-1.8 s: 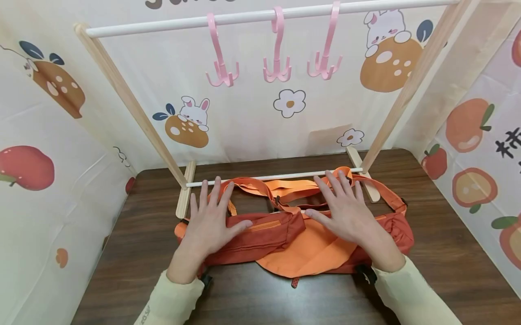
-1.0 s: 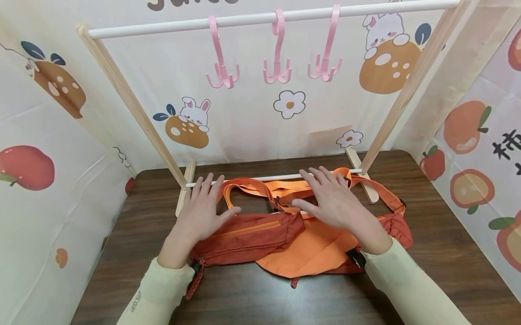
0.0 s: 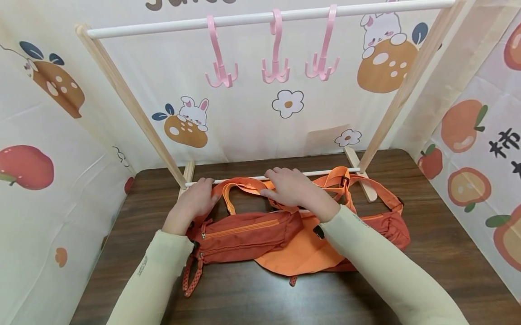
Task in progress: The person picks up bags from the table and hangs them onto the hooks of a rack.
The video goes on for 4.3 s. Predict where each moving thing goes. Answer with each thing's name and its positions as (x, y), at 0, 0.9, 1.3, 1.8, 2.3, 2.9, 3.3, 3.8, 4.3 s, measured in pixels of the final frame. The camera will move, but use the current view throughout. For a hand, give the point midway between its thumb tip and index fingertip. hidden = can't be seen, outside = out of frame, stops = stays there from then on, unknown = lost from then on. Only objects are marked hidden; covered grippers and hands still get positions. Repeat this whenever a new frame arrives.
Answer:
rust-red waist bag: (242, 237) (242, 238) (241, 239) (241, 239) (239, 240) (235, 235) (234, 219) (234, 196) (235, 185)
left hand: (214, 188) (212, 194) (205, 190) (195, 177) (187, 161) (169, 151) (170, 139) (170, 108) (169, 73)
right hand: (263, 185) (260, 186) (262, 180) (262, 173) (249, 163) (244, 152) (244, 136) (245, 111) (248, 81)

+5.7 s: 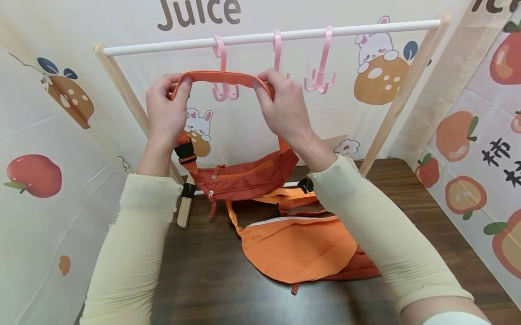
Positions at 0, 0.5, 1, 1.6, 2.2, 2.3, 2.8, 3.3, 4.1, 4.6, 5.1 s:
left hand: (189, 74) (190, 79) (191, 84) (196, 92) (196, 117) (195, 123) (194, 149) (195, 171) (192, 170) (191, 172) (216, 179)
right hand: (253, 82) (253, 80) (252, 83) (253, 94) (259, 117) (261, 122) (267, 132) (271, 147) (275, 151) (284, 159) (297, 175)

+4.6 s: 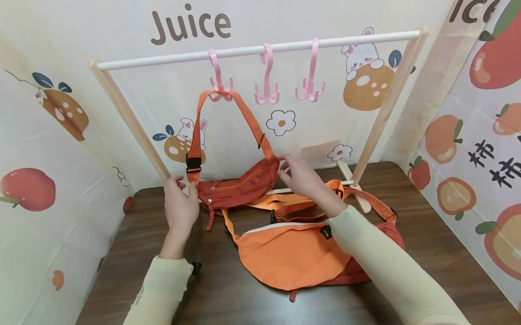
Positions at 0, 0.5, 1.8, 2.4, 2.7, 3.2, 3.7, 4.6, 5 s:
bright orange waist bag: (293, 255) (293, 255) (293, 255) (292, 255) (292, 255) (292, 256) (291, 259) (289, 262) (287, 264)
left hand: (185, 180) (211, 186) (256, 210) (256, 208) (258, 208) (262, 208) (265, 203) (241, 166) (233, 161)
right hand: (278, 165) (291, 180) (300, 201) (301, 195) (299, 191) (293, 185) (289, 175) (286, 156) (288, 151)

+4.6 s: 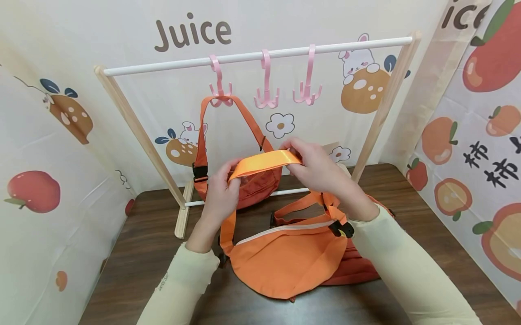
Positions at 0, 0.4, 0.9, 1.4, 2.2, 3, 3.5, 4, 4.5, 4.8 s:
bright orange waist bag: (287, 259) (285, 260) (283, 255) (276, 235) (269, 197) (268, 192) (268, 191) (266, 193) stops
left hand: (241, 167) (233, 162) (227, 152) (221, 134) (226, 98) (232, 93) (234, 100) (239, 111) (239, 127) (237, 133)
right hand: (285, 158) (286, 152) (287, 145) (287, 126) (285, 86) (288, 84) (287, 92) (285, 101) (285, 111) (286, 119)

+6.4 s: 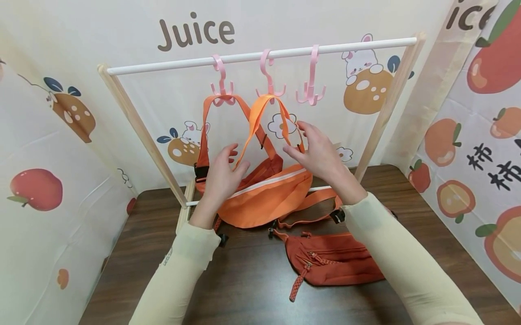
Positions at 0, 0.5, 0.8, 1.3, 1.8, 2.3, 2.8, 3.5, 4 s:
left hand: (243, 152) (241, 156) (240, 159) (239, 165) (239, 170) (247, 182) (264, 197) (284, 216) (289, 223)
right hand: (290, 134) (297, 142) (300, 147) (309, 157) (321, 171) (331, 181) (338, 190) (336, 202) (338, 217)

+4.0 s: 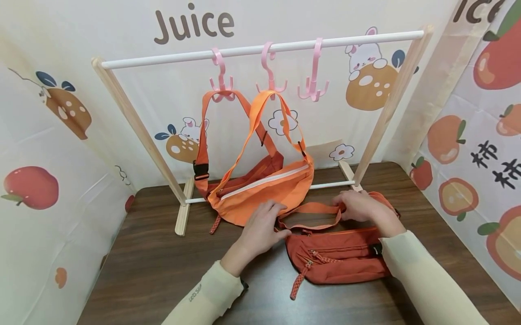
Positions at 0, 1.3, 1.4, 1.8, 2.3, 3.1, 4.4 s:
rust-red waist bag: (343, 255) (340, 256) (337, 255) (330, 254) (326, 251) (317, 237) (320, 186)
left hand: (289, 221) (294, 221) (298, 219) (300, 206) (297, 194) (293, 170) (290, 131)
right hand: (339, 215) (340, 188) (337, 186) (325, 179) (321, 172) (336, 152) (353, 66)

